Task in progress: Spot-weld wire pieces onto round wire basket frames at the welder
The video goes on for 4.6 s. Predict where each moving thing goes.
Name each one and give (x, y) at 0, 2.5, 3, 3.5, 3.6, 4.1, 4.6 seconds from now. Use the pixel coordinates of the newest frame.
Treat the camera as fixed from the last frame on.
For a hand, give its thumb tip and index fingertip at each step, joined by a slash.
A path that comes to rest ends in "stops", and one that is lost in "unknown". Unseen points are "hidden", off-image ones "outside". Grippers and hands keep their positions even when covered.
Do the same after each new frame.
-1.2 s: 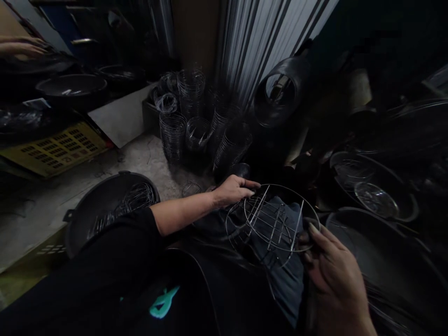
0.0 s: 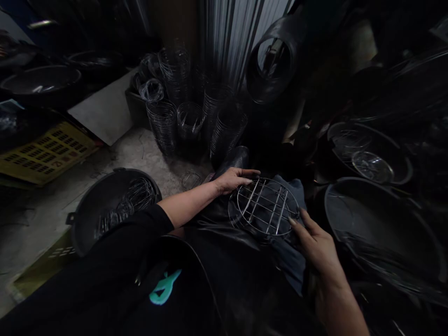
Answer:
round wire basket frame: (265, 209) (269, 193) (269, 193) (269, 193) (269, 193) (269, 194) (268, 197)
thin wire ring: (268, 207) (272, 189) (272, 189) (272, 189) (272, 189) (272, 191) (270, 193)
thin wire ring: hidden (290, 46) (236, 122) (268, 196) stops
left hand: (253, 184)/(260, 173) (290, 46)/(294, 52) (241, 109)/(252, 97) (253, 160)/(255, 157) (257, 164)/(259, 158) (254, 172)/(264, 161) (238, 196)/(260, 163)

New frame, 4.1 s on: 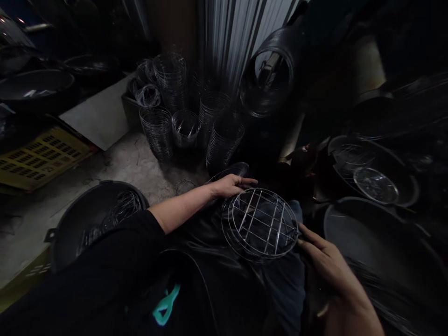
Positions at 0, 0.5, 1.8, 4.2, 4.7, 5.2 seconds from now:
round wire basket frame: (262, 224) (260, 229) (261, 228) (262, 232) (291, 188) (284, 183)
left hand: (246, 197)/(258, 183) (227, 226)/(253, 187) (242, 191)/(245, 180) (263, 210)/(256, 206) (265, 203)/(278, 156) (273, 199)/(277, 160)
right hand: (296, 238)/(291, 222) (280, 254)/(288, 223) (295, 240)/(299, 228) (316, 271)/(306, 263) unknown

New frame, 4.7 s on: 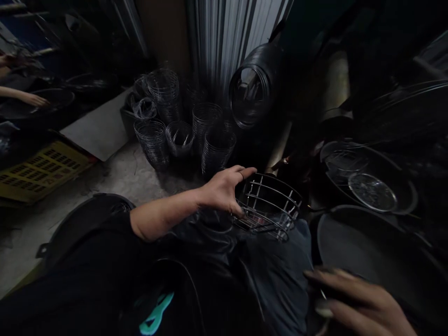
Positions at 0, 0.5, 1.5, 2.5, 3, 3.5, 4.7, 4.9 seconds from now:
round wire basket frame: (267, 205) (265, 199) (279, 176) (276, 161) (262, 186) (253, 198) (258, 198) (260, 200)
short wire pieces: hidden hidden hidden hidden outside outside (259, 215) (281, 257)
left hand: (245, 219)/(258, 170) (256, 214)/(260, 173) (265, 184)/(270, 150) (259, 181)/(252, 154) (247, 194)/(245, 171) (239, 204)/(234, 175) (246, 212)/(248, 175) (246, 209)/(246, 173)

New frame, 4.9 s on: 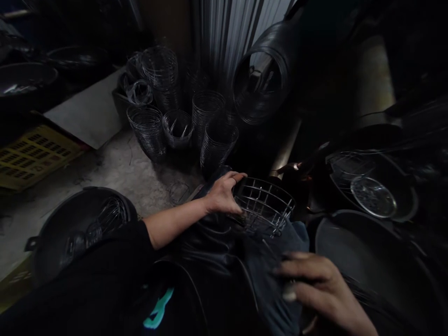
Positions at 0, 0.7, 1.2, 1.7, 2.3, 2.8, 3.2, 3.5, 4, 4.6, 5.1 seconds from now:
round wire basket frame: (263, 206) (267, 215) (261, 211) (267, 201) (275, 188) (279, 178) (281, 177) (283, 174) (281, 169) (266, 199) (282, 182)
short wire pieces: (287, 278) (229, 254) (266, 259) (269, 214) (278, 202) (284, 190) (288, 182) (314, 177) (273, 208) (264, 213) (280, 195)
left hand: (248, 215)/(249, 175) (250, 226)/(252, 184) (246, 222)/(246, 180) (252, 214)/(250, 175) (261, 202)/(257, 163) (266, 193)/(258, 156) (267, 186)/(260, 153) (270, 181)/(260, 148) (261, 185)/(255, 160) (256, 215)/(254, 170) (271, 198)/(267, 156)
right hand: (275, 279)/(268, 267) (234, 253)/(225, 244) (259, 260)/(255, 238) (275, 220)/(265, 212) (285, 204)/(274, 199) (291, 189)/(282, 185) (291, 182)/(283, 179) (312, 181)/(318, 169) (274, 211)/(270, 199) (269, 219)/(262, 205) (287, 197)/(280, 190)

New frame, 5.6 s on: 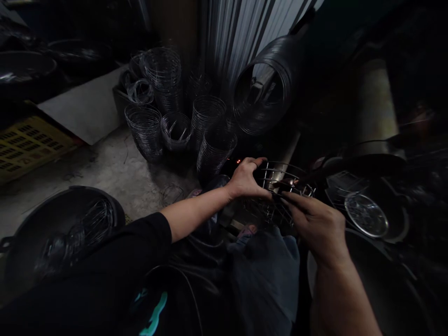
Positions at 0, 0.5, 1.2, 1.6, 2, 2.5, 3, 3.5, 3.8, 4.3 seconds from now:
round wire basket frame: (281, 193) (279, 184) (258, 217) (268, 215) (267, 214) (264, 224) (268, 217) (278, 198) (277, 197) (279, 189)
short wire pieces: (281, 198) (288, 218) (253, 231) (266, 227) (290, 267) (290, 323) (265, 236) (279, 211) (280, 209) (310, 201)
left hand: (271, 202)/(267, 163) (277, 188)/(266, 151) (238, 226)/(247, 182) (248, 225)/(254, 181) (246, 224)/(256, 181) (246, 235)/(255, 189) (252, 228)/(258, 183) (260, 209)/(264, 167) (261, 208)/(265, 167) (267, 195)/(266, 158)
right hand: (286, 201)/(280, 195) (283, 223)/(290, 204) (258, 233)/(248, 230) (271, 233)/(262, 220) (294, 275)/(280, 262) (282, 318)/(277, 313) (273, 238)/(264, 228) (286, 212)/(278, 206) (284, 209)/(277, 203) (309, 204)/(314, 193)

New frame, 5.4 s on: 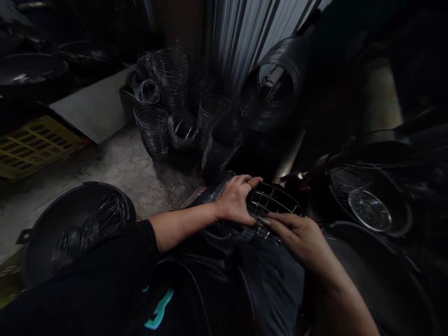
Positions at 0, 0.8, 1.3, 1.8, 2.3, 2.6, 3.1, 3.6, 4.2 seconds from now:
round wire basket frame: (273, 211) (293, 188) (291, 183) (289, 176) (274, 199) (278, 203) (292, 190) (293, 189) (290, 183)
short wire pieces: (262, 220) (288, 197) (293, 186) (293, 217) (264, 214) (272, 216) (289, 198) (290, 197) (296, 185)
left hand: (262, 225)/(263, 179) (281, 200)/(280, 160) (284, 188)/(282, 154) (279, 188)/(271, 146) (259, 212)/(264, 171) (264, 214)/(269, 174) (276, 199)/(278, 161) (278, 198)/(280, 160) (283, 188)/(282, 154)
right hand: (268, 223)/(260, 220) (296, 198)/(287, 193) (298, 186)/(293, 182) (288, 221)/(295, 202) (272, 215)/(264, 214) (279, 219)/(271, 209) (295, 200)/(287, 194) (296, 198)/(288, 193) (301, 187)/(297, 180)

